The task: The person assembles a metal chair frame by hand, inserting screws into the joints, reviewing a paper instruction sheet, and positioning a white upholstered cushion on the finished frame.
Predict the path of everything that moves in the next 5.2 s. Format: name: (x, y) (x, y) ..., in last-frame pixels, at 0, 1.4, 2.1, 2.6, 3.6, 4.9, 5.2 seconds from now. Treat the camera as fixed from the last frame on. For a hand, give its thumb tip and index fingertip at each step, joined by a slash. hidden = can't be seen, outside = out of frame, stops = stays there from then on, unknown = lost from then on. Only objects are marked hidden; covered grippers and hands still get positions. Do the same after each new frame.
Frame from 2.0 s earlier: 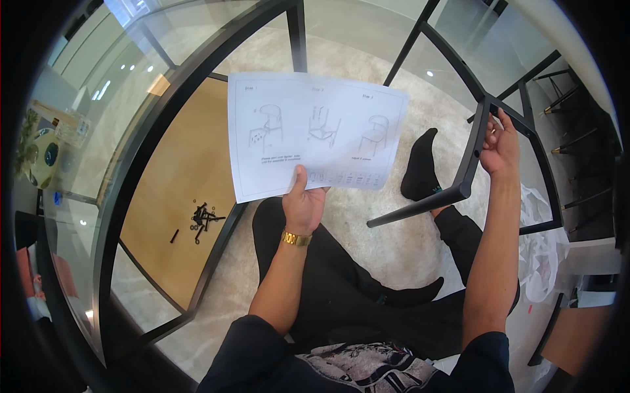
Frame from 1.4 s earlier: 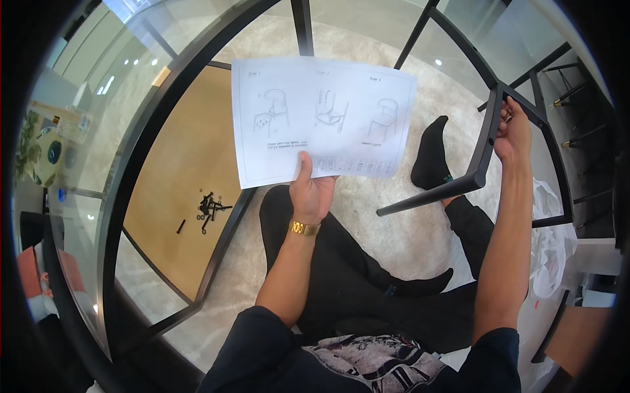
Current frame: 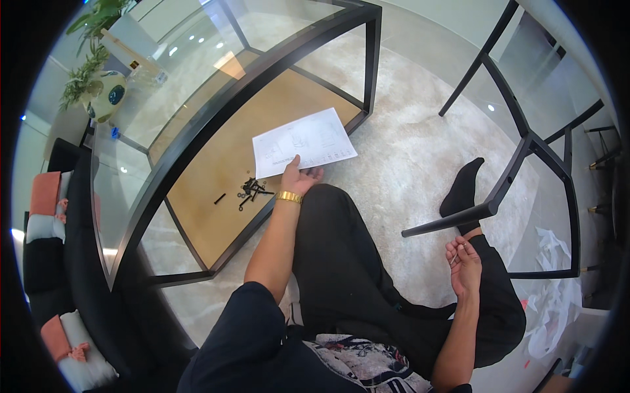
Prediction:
small silver hex key: (460, 239) (425, 264) (528, 192) (531, 195) (542, 171) (536, 158) (542, 165)
left hand: (297, 155)/(307, 157) (298, 285)/(291, 264) (304, 191)/(302, 183) (511, 163)/(512, 164) (536, 166)/(537, 173) (529, 161)/(535, 166) (532, 162)/(538, 169)
right hand: (462, 244)/(458, 238) (423, 256)/(423, 256) (542, 192)/(538, 192) (536, 193)/(534, 186) (551, 169)/(550, 164) (542, 163)/(538, 145) (550, 167)/(555, 154)

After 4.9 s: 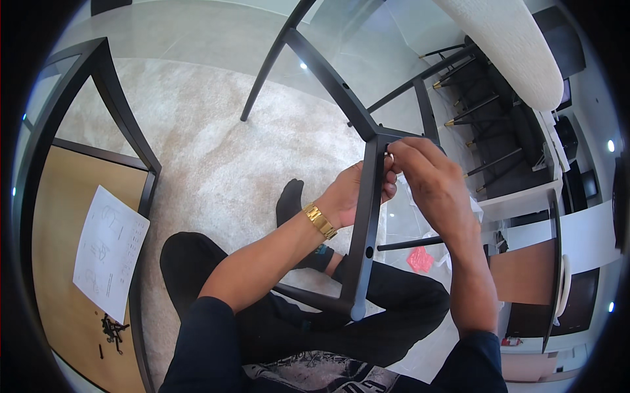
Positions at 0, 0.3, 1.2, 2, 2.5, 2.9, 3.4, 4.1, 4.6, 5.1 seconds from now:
small silver hex key: (392, 157) (401, 159) (384, 161) (385, 175) (391, 169) stops
left hand: (379, 157)/(390, 161) (384, 159)/(394, 162) (358, 153)/(370, 135) (359, 164)/(365, 160) (390, 174)/(397, 176) (385, 160)/(395, 169) stops
right hand: (405, 168)/(396, 148) (415, 160)/(421, 144) (351, 170)/(333, 175) (383, 173)/(379, 169) (391, 183)/(397, 180) (395, 189)/(400, 180) (395, 189)/(400, 182) (404, 178)/(392, 191) (396, 184)/(396, 197) (388, 185)/(392, 193)

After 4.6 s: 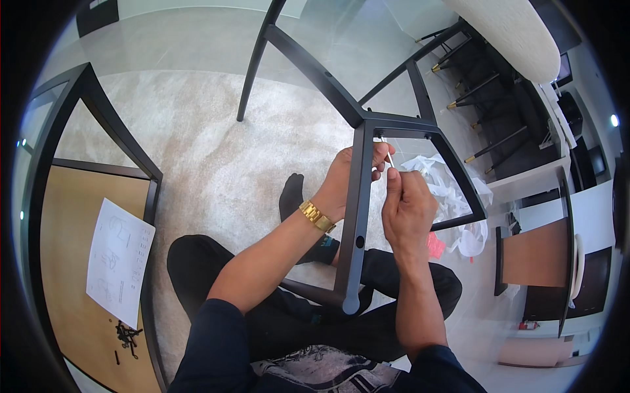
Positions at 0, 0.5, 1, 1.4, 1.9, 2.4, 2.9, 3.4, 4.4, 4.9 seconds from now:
small silver hex key: (389, 155) (388, 155) (388, 153) (386, 151) (385, 150) (415, 162) (411, 173) (405, 164) (391, 145) (382, 144)
left hand: (383, 146)/(389, 155) (383, 146)/(388, 155) (385, 148)/(386, 156) (387, 148)/(393, 154) (382, 145)/(397, 152) (376, 148)/(380, 138) (339, 109)/(354, 106) (338, 117)/(349, 118) (384, 142)/(390, 151) (377, 151)/(376, 151)
right hand: (393, 170)/(395, 183) (385, 172)/(390, 179) (383, 171)/(401, 184) (383, 168)/(392, 171) (390, 170)/(389, 159) (416, 176)/(416, 169) (412, 163)/(400, 162) (420, 157)/(406, 150) (406, 146)/(405, 137) (386, 150)/(379, 153)

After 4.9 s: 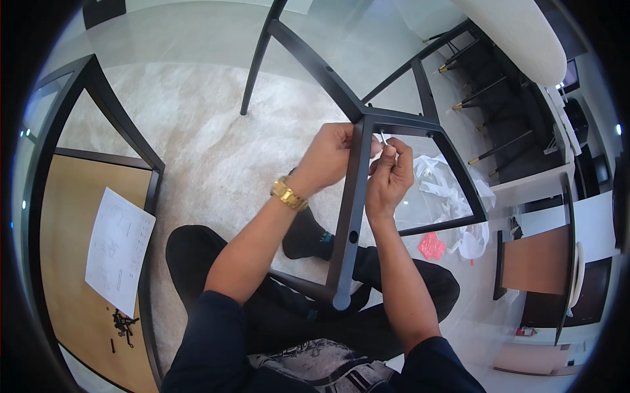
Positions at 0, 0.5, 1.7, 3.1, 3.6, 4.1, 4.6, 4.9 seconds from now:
small silver hex key: (384, 140) (383, 138) (391, 158) (385, 138) (381, 135) (376, 130) (378, 127) (390, 131)
left hand: (379, 147)/(378, 147) (351, 102)/(362, 121) (385, 155)/(386, 159) (381, 138)/(387, 141) (380, 138)/(379, 141) (375, 135)/(384, 139) (372, 132)/(383, 135) (375, 136)/(383, 133)
right hand: (388, 146)/(381, 149) (388, 144)/(375, 145) (400, 158)/(400, 158) (390, 127)/(391, 125) (392, 133)/(383, 128) (379, 134)/(375, 123) (381, 125)/(373, 117) (401, 126)/(399, 119)

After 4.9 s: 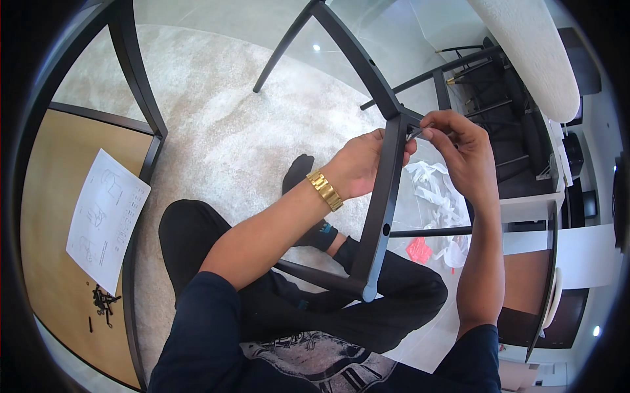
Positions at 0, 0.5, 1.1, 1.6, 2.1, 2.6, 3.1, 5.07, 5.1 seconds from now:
left hand: (398, 135)/(406, 134) (410, 145)/(419, 150) (408, 139)/(412, 147) (404, 139)/(407, 143) (406, 139)/(411, 142) (404, 139)/(411, 142) (403, 136)/(403, 134) (409, 136)/(406, 123) (410, 137)/(406, 123)
right hand: (430, 132)/(429, 125) (427, 131)/(422, 124) (424, 136)/(420, 129) (421, 141)/(415, 131) (425, 139)/(414, 126) (427, 144)/(423, 130) (424, 137)/(428, 131) (405, 99)/(406, 103) (401, 97)/(405, 104)

